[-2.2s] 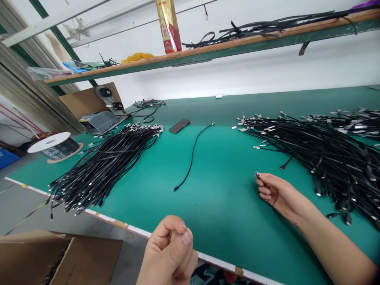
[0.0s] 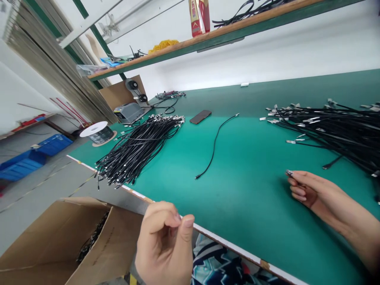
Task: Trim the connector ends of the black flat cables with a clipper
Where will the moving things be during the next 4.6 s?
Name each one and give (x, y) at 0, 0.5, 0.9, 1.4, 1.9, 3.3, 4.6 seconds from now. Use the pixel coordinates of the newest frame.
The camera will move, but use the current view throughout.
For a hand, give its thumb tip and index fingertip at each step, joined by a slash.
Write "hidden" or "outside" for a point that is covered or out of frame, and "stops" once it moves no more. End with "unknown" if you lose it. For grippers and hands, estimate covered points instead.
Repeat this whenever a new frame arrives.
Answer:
small metal nail clipper: (290, 173) (289, 171) (293, 173) (288, 168) (273, 178) (268, 181) (297, 164)
black flat cable: (214, 145) (214, 145) (216, 142) (249, 126) (251, 136) (257, 139) (258, 136)
left hand: (188, 211)/(182, 225) (175, 186)/(177, 189) (207, 173)/(203, 176) (260, 164)/(252, 166) (261, 177)/(258, 170) (259, 181)/(258, 176) (260, 181)/(258, 176)
right hand: (289, 171)/(290, 177) (291, 167)/(285, 176) (296, 164)/(281, 173) (284, 168)/(279, 170) (272, 182)/(265, 179) (269, 186)/(262, 180) (294, 167)/(290, 167)

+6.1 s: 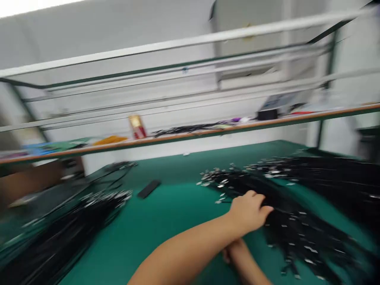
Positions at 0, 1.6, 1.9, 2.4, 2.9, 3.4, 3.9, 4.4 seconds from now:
small metal nail clipper: hidden (215, 240) (214, 241) (212, 238) (212, 237) (209, 253) (211, 258) (211, 260)
black flat cable: hidden hidden (159, 150) (178, 215) (188, 212) (197, 211) stops
right hand: (213, 229)/(222, 248) (213, 242)/(215, 247) (212, 239)/(215, 248) (210, 236)/(213, 247) (212, 237)/(212, 245) (206, 254)/(204, 258) (210, 262)/(207, 266) (210, 264)/(208, 267)

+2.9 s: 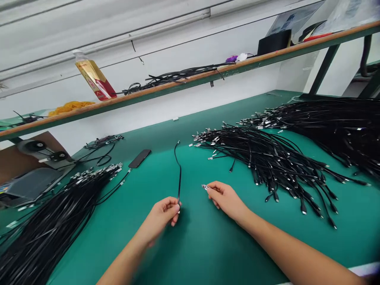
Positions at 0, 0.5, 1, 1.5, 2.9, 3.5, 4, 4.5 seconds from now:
small metal nail clipper: (205, 188) (203, 200) (205, 203) (206, 204) (204, 204) (204, 196) stops
black flat cable: (180, 172) (189, 169) (187, 169) (187, 170) (187, 170) (181, 173) (175, 137) hidden
left hand: (182, 203)/(181, 208) (202, 209)/(202, 205) (199, 208)/(200, 201) (200, 209)/(201, 201) (200, 208)/(201, 201) (197, 205)/(195, 205) (197, 139)/(197, 141) (213, 176)/(207, 163)
right hand: (205, 188)/(206, 193) (201, 202)/(200, 205) (205, 206)/(203, 209) (205, 207)/(203, 209) (204, 205)/(203, 210) (202, 197)/(203, 200) (198, 191)/(207, 200) unknown

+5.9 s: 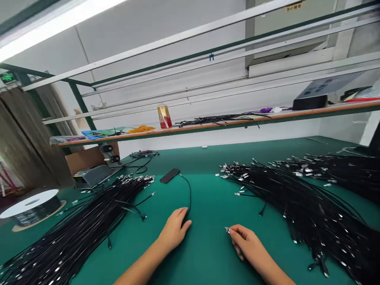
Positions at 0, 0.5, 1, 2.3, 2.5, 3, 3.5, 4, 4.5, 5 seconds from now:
small metal nail clipper: (228, 230) (229, 230) (231, 229) (232, 231) (232, 231) (232, 236) stops
black flat cable: (190, 192) (188, 215) (203, 194) (216, 190) (217, 189) (211, 190) stops
left hand: (192, 216)/(191, 208) (161, 245)/(159, 247) (195, 220)/(189, 229) (223, 237)/(227, 234) (223, 235)/(226, 231) (225, 238)/(220, 233) (226, 238)/(219, 234) (226, 238)/(218, 234) (226, 239)/(218, 236) (226, 241)/(218, 238)
right hand: (228, 228)/(231, 239) (226, 229)/(230, 239) (228, 226)/(232, 238) (229, 232)/(229, 234) (229, 232)/(229, 234) (230, 238)/(227, 240) (228, 240)/(225, 241) (227, 239)/(223, 242) (226, 238)/(223, 242) (226, 239)/(224, 245)

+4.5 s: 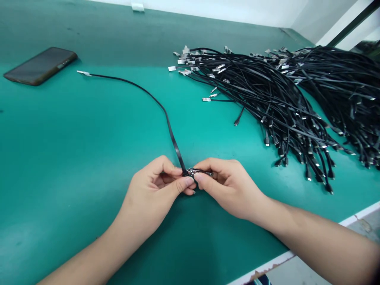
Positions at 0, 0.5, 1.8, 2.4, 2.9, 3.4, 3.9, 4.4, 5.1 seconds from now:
small metal nail clipper: (199, 173) (199, 174) (198, 172) (197, 173) (206, 156) (219, 159) (227, 154) (224, 155) (205, 164)
black flat cable: (151, 96) (152, 101) (159, 103) (158, 104) (158, 102) (151, 96) (152, 98) (154, 97) (156, 98)
left hand: (194, 177)/(179, 181) (194, 180)/(180, 183) (192, 179)/(180, 178) (192, 179)/(181, 180) (192, 178)/(180, 176) (188, 174)/(176, 172) (189, 175)/(178, 175) stops
right hand: (192, 175)/(188, 181) (194, 177)/(190, 187) (192, 177)/(189, 179) (191, 178)/(191, 183) (204, 159)/(202, 162) (213, 153)/(223, 156) (219, 143)/(229, 154) (223, 138)/(230, 151) (207, 173)/(198, 159)

